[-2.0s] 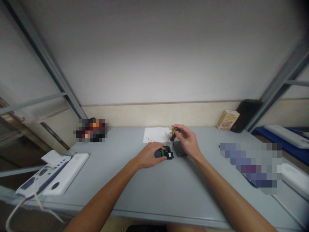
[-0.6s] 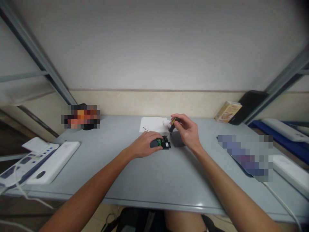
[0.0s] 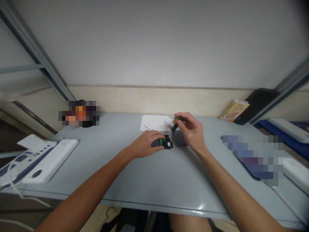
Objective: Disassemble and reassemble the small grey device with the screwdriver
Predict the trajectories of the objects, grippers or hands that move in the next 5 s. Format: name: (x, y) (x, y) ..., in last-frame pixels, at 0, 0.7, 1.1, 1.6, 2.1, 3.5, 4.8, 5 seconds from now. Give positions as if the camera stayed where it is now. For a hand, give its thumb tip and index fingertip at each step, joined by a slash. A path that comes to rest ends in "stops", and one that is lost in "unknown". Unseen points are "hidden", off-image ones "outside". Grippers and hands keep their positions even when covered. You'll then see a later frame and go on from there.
left hand: (164, 148)/(167, 141) (163, 147)/(165, 143) (163, 147)/(166, 143) (164, 147)/(166, 142) (164, 147)/(165, 144) (163, 147)/(165, 142) (161, 142)/(166, 139) (161, 142)/(165, 139)
right hand: (178, 121)/(175, 116) (178, 121)/(174, 116) (175, 122)/(174, 117) (178, 119)/(176, 117) (179, 119)/(176, 114) (172, 124)/(175, 114) stops

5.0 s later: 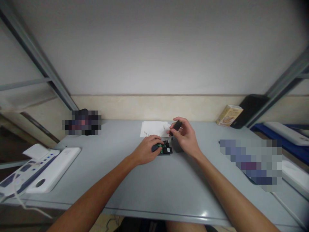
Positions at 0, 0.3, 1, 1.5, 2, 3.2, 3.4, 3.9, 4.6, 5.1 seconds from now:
black and yellow screwdriver: (174, 130) (174, 130) (178, 127) (181, 125) (182, 126) (184, 125) (184, 125) (182, 125) (178, 127) (170, 132)
tiny black screw: hidden hidden hidden hidden hidden hidden hidden hidden (145, 129) (153, 139)
left hand: (160, 148)/(165, 145) (161, 148)/(165, 145) (161, 146)/(162, 147) (154, 140)/(156, 143) (153, 138)/(154, 140) (153, 129)/(154, 129) (155, 131)/(156, 130) (153, 129)/(154, 130) (146, 129)/(147, 131) (152, 139)/(155, 141)
right hand: (171, 129)/(175, 121) (172, 130)/(175, 121) (175, 126)/(180, 118) (180, 123)/(185, 116) (180, 123)/(186, 116) (183, 122)/(188, 115) (182, 122)/(187, 115) (181, 123)/(186, 116) (176, 126)/(181, 116) (170, 130)/(172, 120)

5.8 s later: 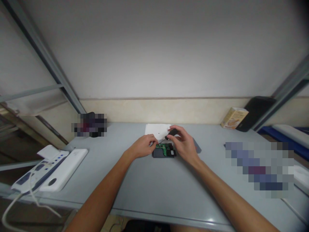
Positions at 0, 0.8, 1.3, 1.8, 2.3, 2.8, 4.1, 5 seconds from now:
black and yellow screwdriver: (169, 135) (164, 132) (164, 132) (164, 133) (163, 132) (164, 131) stops
right hand: (169, 136)/(170, 129) (163, 131)/(162, 126) (164, 126)/(163, 125) (164, 126)/(162, 125) (164, 126)/(161, 124) (166, 126)/(161, 123) (168, 126)/(164, 122) (167, 129)/(165, 125)

